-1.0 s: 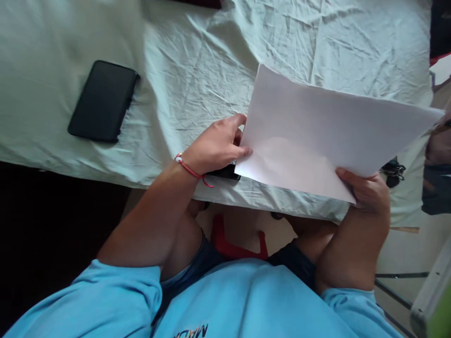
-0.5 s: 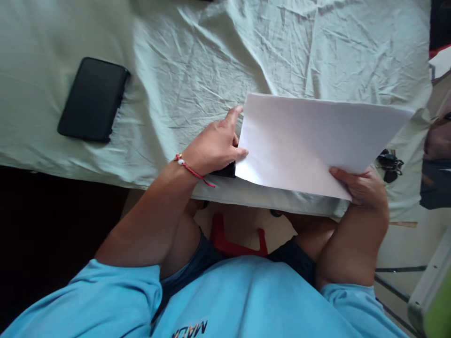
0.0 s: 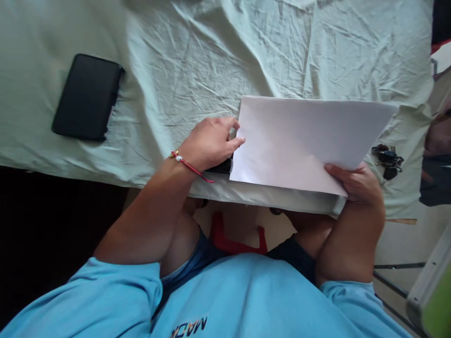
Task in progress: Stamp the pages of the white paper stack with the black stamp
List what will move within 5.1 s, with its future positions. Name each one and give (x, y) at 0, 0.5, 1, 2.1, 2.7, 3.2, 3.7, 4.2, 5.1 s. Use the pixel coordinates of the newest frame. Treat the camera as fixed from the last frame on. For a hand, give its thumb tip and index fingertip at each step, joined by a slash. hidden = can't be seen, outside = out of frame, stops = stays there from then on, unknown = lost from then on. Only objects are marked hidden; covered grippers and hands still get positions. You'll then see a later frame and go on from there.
white paper stack: (307, 143) (312, 133) (311, 134) (318, 102) (306, 94) (307, 106) (305, 111) (308, 105) (312, 102)
black stapler-like stamp: (221, 167) (222, 166) (207, 163) (218, 166) stops
left hand: (242, 140)/(240, 131) (240, 134)/(238, 132) (233, 128)/(234, 124) (243, 122)/(242, 129) (237, 103)/(240, 108) (242, 119)/(236, 128) (244, 121)/(238, 125) (259, 135)/(247, 133) (250, 123)/(238, 135)
right hand: (322, 166)/(329, 163) (323, 163)/(330, 157) (323, 163)/(329, 155) (334, 148)/(341, 145) (334, 145)/(340, 142) (338, 141)/(342, 138) (336, 143)/(339, 140) (339, 142)/(342, 139) (341, 140)/(343, 138)

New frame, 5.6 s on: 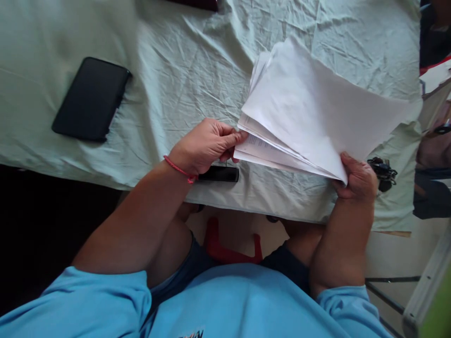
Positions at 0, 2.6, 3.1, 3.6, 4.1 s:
white paper stack: (314, 113) (307, 143) (310, 122) (314, 131) (323, 125)
left hand: (249, 135)/(235, 154) (253, 120)/(248, 121) (238, 141)/(240, 126) (249, 148)/(242, 129) (267, 171)/(269, 111)

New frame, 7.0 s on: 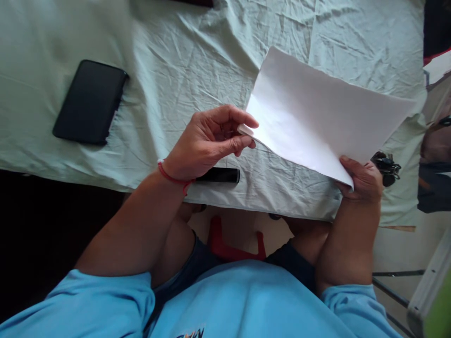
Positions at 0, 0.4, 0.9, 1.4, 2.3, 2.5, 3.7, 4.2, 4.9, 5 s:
white paper stack: (321, 115) (321, 125) (318, 135) (317, 132) (308, 138) (309, 138) (316, 121) (325, 119) (320, 124) (320, 124)
left hand: (255, 142)/(255, 129) (248, 154)/(250, 152) (243, 156)/(237, 165) (244, 161)/(248, 164) (236, 148)/(234, 155) (235, 147)/(231, 153) (250, 130)/(241, 120) (265, 138)/(248, 133) (248, 127)/(228, 138) (247, 125)/(227, 140)
right hand: (340, 157)/(349, 154) (339, 160)/(344, 156) (332, 165)/(338, 157) (335, 167)/(342, 157) (323, 166)/(328, 157) (323, 167)/(328, 158) (337, 148)/(337, 146) (336, 143)/(342, 147) (334, 146)/(338, 144) (334, 146)/(339, 144)

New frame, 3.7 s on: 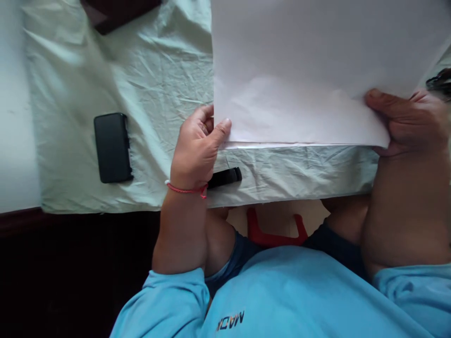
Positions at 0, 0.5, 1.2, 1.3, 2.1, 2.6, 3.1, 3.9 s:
white paper stack: (314, 70) (324, 62) (320, 72) (319, 72) (325, 72) (324, 74) (307, 69) (304, 76)
left hand: (234, 119)/(225, 111) (250, 122)/(232, 124) (231, 117)/(216, 137) (230, 115)/(216, 139) (235, 121)/(221, 141) (227, 120)/(222, 138) (218, 104)/(213, 118) (214, 111)/(206, 105)
right hand: (358, 95)/(361, 90) (356, 87)/(368, 89) (354, 93)/(363, 86) (353, 94)/(363, 86) (355, 95)/(365, 90) (357, 91)/(367, 86) (367, 101)/(367, 89) (361, 112)/(373, 78)

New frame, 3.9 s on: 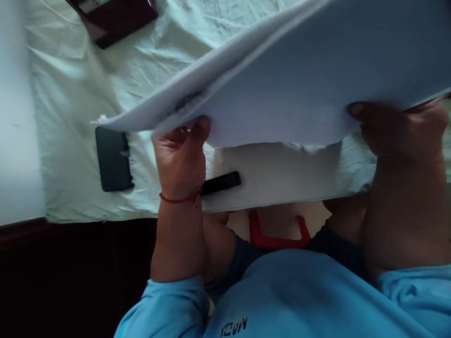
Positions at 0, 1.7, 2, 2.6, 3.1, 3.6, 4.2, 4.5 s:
white paper stack: (296, 83) (308, 93) (312, 97) (306, 101) (306, 98) (305, 88) (305, 72) (300, 74)
black stapler-like stamp: (220, 183) (220, 183) (220, 183) (220, 183) (211, 182) (220, 184) stops
right hand: (354, 115)/(366, 81) (335, 127)/(346, 117) (335, 127)/(347, 120) (333, 128)/(338, 121) (332, 127)/(336, 121) (336, 117)/(343, 106) (342, 95)/(350, 94) (338, 99)/(345, 93)

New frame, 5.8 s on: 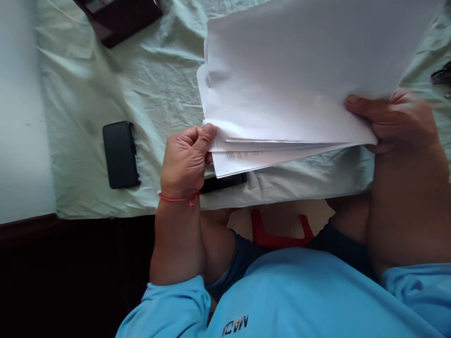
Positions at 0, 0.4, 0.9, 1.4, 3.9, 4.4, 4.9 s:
white paper stack: (310, 80) (310, 79) (311, 76) (309, 77) (292, 108) (270, 90) (309, 107)
left hand: (219, 119)/(210, 148) (227, 132)/(214, 141) (214, 116)/(209, 142) (218, 123)/(208, 144) (204, 127)/(195, 131) unknown
right hand: (334, 100)/(346, 95) (335, 98)/(347, 93) (339, 98)/(349, 90) (339, 103)/(348, 94) (338, 120)/(356, 102) (353, 115)/(363, 92) (333, 125)/(344, 107)

